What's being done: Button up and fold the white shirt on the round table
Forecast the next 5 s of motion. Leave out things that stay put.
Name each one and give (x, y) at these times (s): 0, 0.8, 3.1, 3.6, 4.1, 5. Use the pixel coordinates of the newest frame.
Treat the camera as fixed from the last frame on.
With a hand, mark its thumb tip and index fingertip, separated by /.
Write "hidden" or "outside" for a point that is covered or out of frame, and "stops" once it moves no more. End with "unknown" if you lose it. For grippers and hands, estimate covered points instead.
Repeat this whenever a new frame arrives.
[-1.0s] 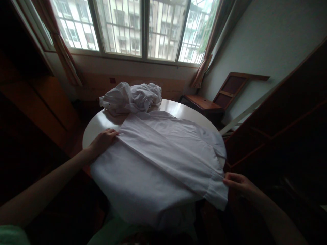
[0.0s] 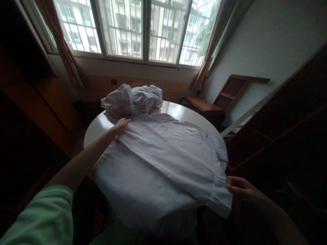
left hand: (131, 121)/(131, 122) (143, 114)/(144, 114) (134, 112)/(136, 113) (137, 110)/(137, 113) (135, 113)/(136, 116) (137, 117)/(137, 115)
right hand: (227, 186)/(232, 191) (230, 191)/(234, 195) (226, 196)/(230, 201) (233, 197)/(235, 203) (226, 193)/(227, 199) (236, 202)/(232, 203)

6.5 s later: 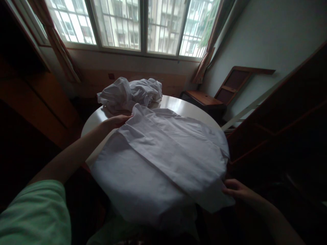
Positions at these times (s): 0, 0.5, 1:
left hand: (134, 119)/(137, 120) (133, 117)/(130, 119) (133, 119)/(128, 121)
right hand: (221, 189)/(218, 186) (221, 201)/(218, 198) (226, 199)/(219, 193)

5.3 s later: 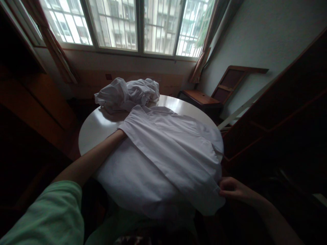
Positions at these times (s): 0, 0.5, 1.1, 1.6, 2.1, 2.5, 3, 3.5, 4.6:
right hand: (217, 193)/(223, 198) (215, 190)/(213, 189) (216, 192)/(218, 193) (217, 193)/(220, 194) (217, 193)/(220, 194) (220, 194)/(216, 189) (219, 190)/(215, 189) (218, 190)/(216, 190) (218, 188)/(216, 186)

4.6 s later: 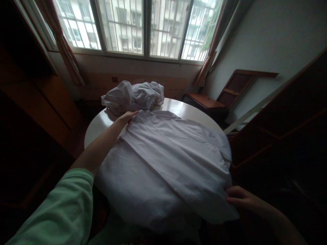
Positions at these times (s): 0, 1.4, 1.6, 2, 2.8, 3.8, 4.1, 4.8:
right hand: (225, 198)/(223, 196) (227, 201)/(224, 200) (226, 200)/(227, 203) (225, 206)/(226, 204) (231, 173)/(230, 175) unknown

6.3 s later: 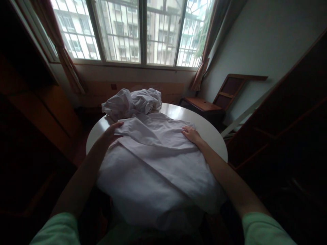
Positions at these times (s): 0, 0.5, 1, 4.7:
right hand: (182, 131)/(182, 129) (182, 131)/(182, 128) (189, 133)/(187, 129) (188, 123)/(191, 120)

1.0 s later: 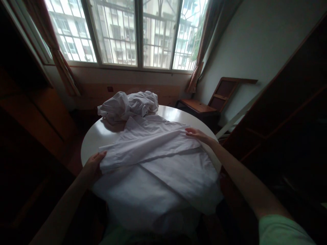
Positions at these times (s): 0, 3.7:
left hand: (110, 153)/(108, 153) (103, 161)/(98, 166)
right hand: (185, 134)/(183, 131) (184, 124)/(187, 121)

